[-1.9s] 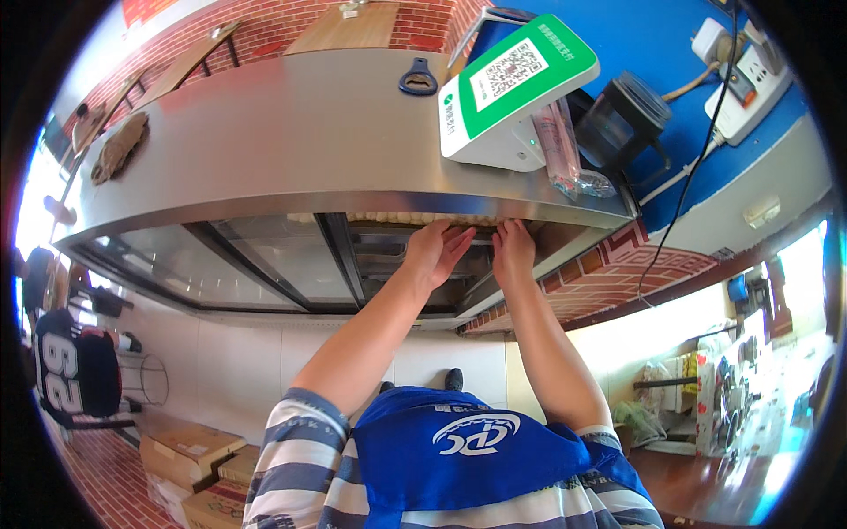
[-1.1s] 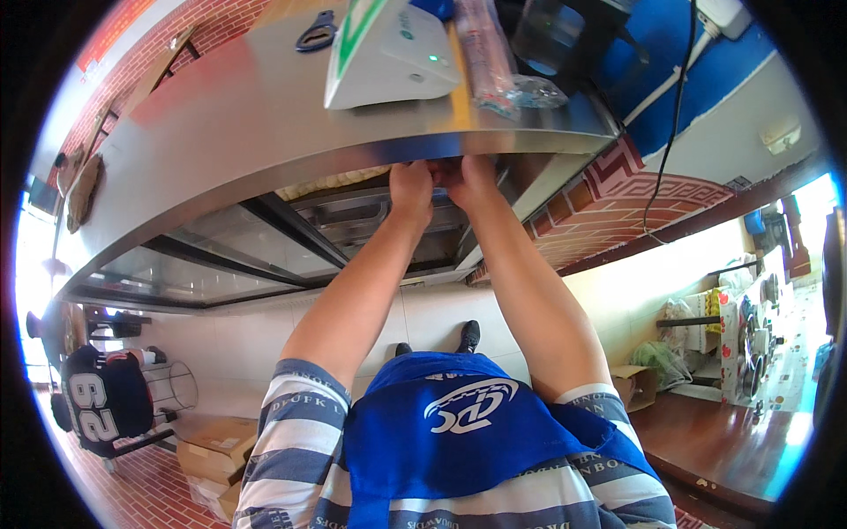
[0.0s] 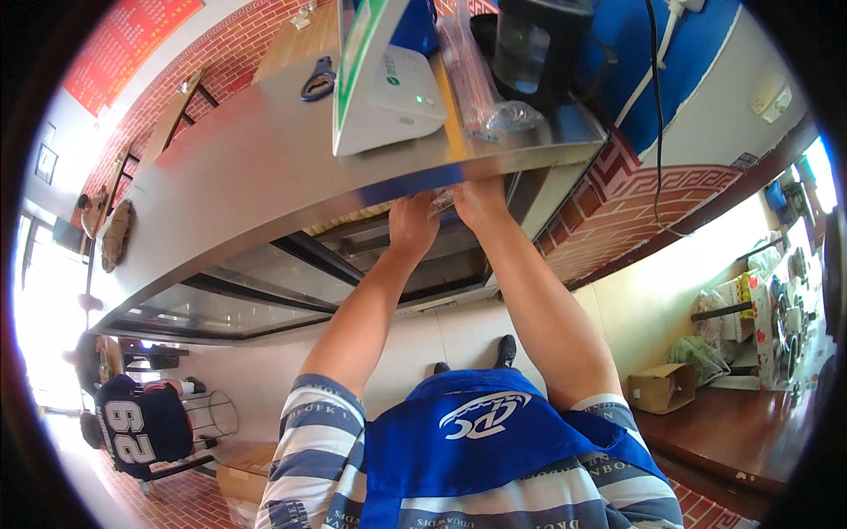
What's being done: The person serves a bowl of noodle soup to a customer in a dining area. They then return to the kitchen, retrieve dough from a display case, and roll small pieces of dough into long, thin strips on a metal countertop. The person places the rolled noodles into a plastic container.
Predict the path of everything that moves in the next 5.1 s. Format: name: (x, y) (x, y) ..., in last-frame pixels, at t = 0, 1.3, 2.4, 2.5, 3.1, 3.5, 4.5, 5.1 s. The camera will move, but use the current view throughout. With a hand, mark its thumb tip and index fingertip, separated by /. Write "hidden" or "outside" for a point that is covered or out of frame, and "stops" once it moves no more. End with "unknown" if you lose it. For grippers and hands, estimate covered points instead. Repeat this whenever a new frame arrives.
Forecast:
left hand: (433, 207)/(430, 190) (341, 174)/(330, 165) (373, 232)/(369, 209) (367, 235)/(362, 215) (384, 182)/(378, 183) (380, 191)/(377, 190) (369, 174)/(366, 173) (373, 220)/(377, 204)
right hand: (460, 143)/(462, 144) (404, 191)/(401, 174) (382, 196)/(383, 186) (387, 203)/(388, 195) (454, 168)/(459, 159) (451, 164)/(460, 154) (438, 156)/(437, 151) (405, 157)/(402, 153)

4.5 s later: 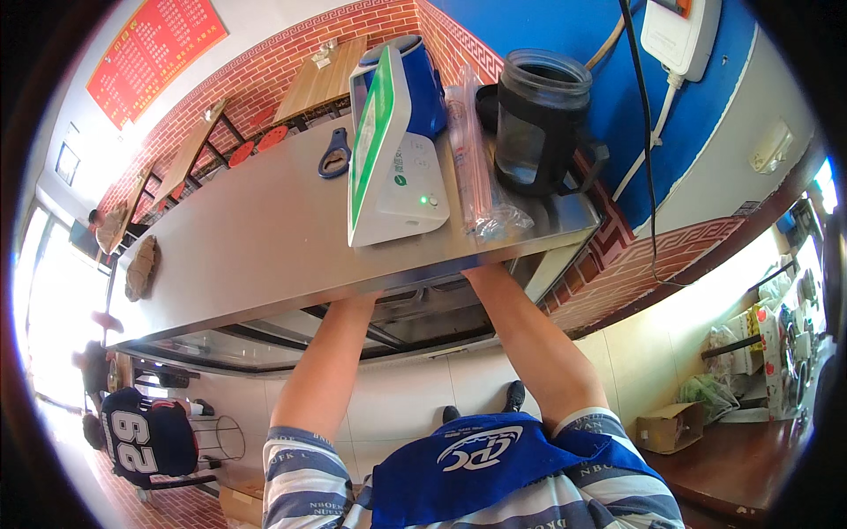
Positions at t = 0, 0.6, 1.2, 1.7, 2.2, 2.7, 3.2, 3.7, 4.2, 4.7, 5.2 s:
slab of joined dough strips: hidden hidden hidden hidden hidden hidden hidden (437, 296) (562, 382) (723, 343) (770, 328)
left hand: (385, 234)/(382, 232) (387, 278)/(391, 263) (392, 243)/(386, 239) (379, 215)/(381, 214) (379, 219)/(385, 218) (376, 228)/(387, 225) (375, 225)/(391, 223) (368, 270)/(396, 262) (534, 362)/(548, 360) (725, 308)/(726, 320) (776, 297)/(773, 313)
right hand: (450, 218)/(449, 211) (419, 219)/(416, 214) (474, 238)/(478, 232) (483, 213)/(481, 208) (499, 197)/(494, 192) (491, 209)/(484, 204) (491, 207)/(481, 202) (495, 268)/(483, 250) (618, 381)/(604, 369) (752, 359)/(740, 340) (786, 347)/(781, 330)

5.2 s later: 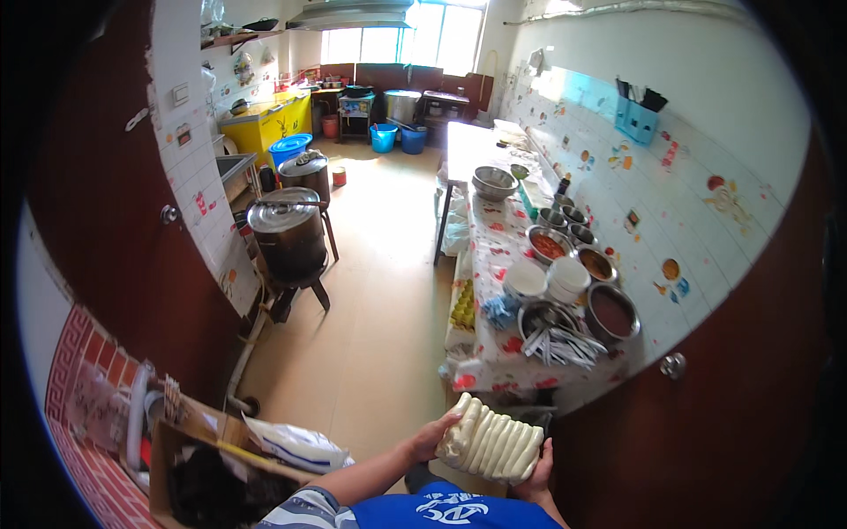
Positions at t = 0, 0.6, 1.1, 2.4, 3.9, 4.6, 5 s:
slab of joined dough strips: (492, 443) (387, 229) (400, 169) (497, 181) (528, 165) stops
left hand: (457, 412)/(475, 419) (364, 210)/(379, 218) (384, 154)/(394, 162) (517, 170)/(525, 168) (527, 162)/(530, 166) (536, 165)/(540, 168) (515, 167)/(528, 165)
right hand: (550, 436)/(515, 425) (424, 212)/(402, 215) (421, 162)/(412, 158) (499, 177)/(503, 176) (535, 169)/(541, 173) (530, 174)/(539, 180) (518, 164)/(528, 166)

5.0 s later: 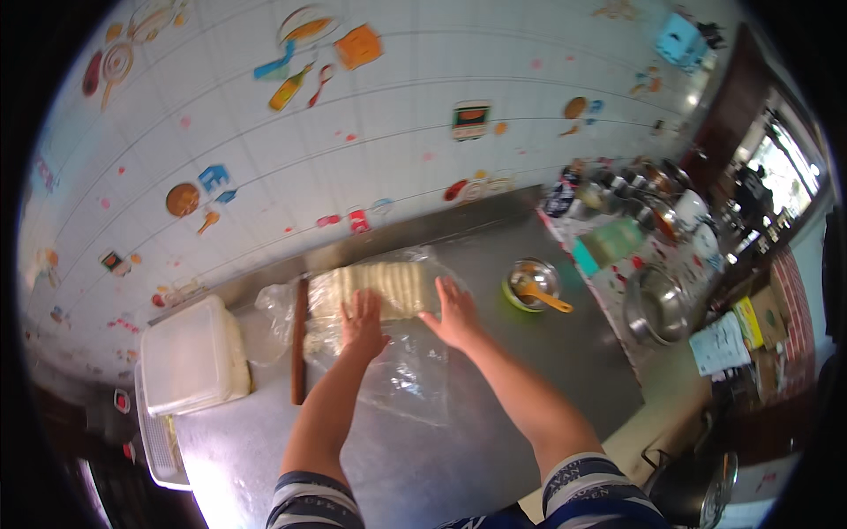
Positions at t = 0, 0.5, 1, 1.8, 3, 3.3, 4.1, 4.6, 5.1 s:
left hand: (389, 337)/(377, 298) (435, 399)/(424, 368) (684, 382)/(695, 354) (748, 315)/(750, 305) (737, 216)/(736, 210) (742, 209)/(743, 205) (780, 241)/(783, 239) (777, 249)/(778, 253) (769, 232)/(771, 233)
right hand: (426, 320)/(441, 285) (662, 421)/(669, 403) (730, 403)/(733, 393) (770, 353)/(770, 352) (745, 220)/(746, 218) (750, 228)/(751, 229) (781, 231)/(784, 234) (779, 250)/(781, 254) (783, 247)/(784, 249)

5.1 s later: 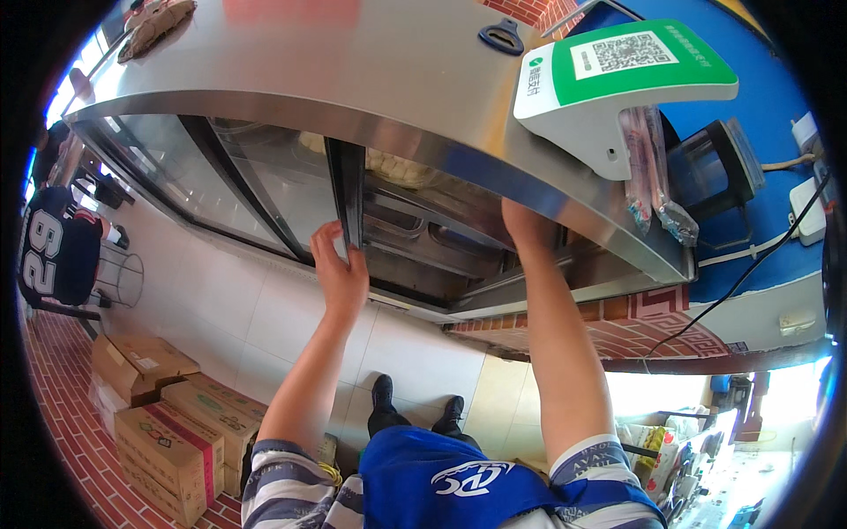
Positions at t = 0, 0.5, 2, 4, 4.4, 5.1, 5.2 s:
black-framed sliding glass door: (285, 188) (308, 197) (348, 218) hidden hidden hidden hidden
left hand: (354, 248)/(350, 228) (373, 254)/(370, 237) (443, 286)/(441, 266) (415, 338)/(426, 314) (603, 404)/(616, 394) (708, 401)/(718, 401) (705, 388)/(715, 388)
right hand: (506, 171)/(507, 158) (493, 190)/(501, 181) (528, 336)/(523, 326) (586, 401)/(591, 387) (658, 433)/(661, 428) (698, 453)/(705, 457) (706, 435)/(715, 439)

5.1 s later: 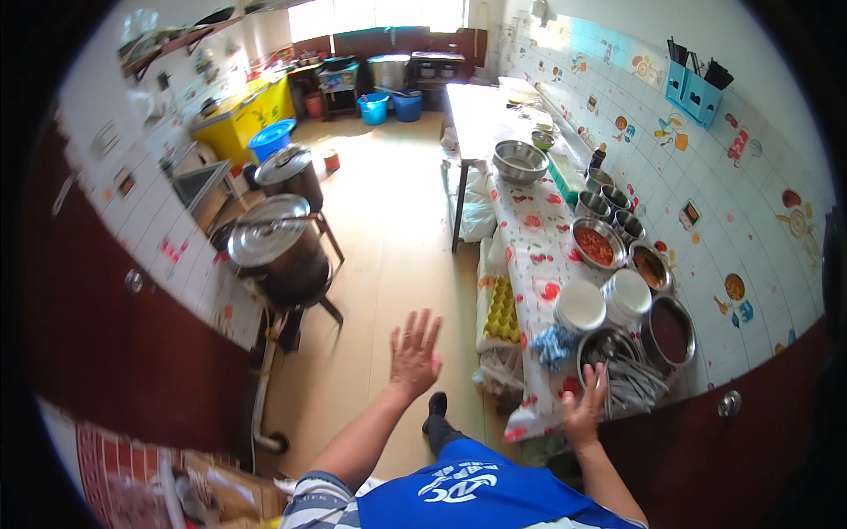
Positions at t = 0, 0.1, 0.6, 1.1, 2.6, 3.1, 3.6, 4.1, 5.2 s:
translucent plastic container lid: (516, 85) (516, 85) (516, 85) (516, 85) (522, 95) (539, 91) (548, 94) stops
wooden rolling pin: hidden hidden (524, 105) (524, 105) (524, 105) (524, 105) (528, 118) (507, 107) (525, 115)
left hand: (434, 360)/(437, 322) (403, 337)/(403, 299) (308, 217)/(297, 192) (400, 117)/(402, 102) (504, 87)/(513, 87) (532, 73)/(537, 72) (507, 119)/(519, 118) (488, 107)/(498, 105) (491, 107)/(499, 107)
right hand: (569, 396)/(587, 368) (526, 344)/(543, 310) (449, 149)/(458, 130) (458, 115)/(467, 106) (542, 114)/(541, 116) (540, 101)/(542, 104) (548, 105)/(551, 108) (547, 119)/(555, 119) (552, 123)/(554, 125)

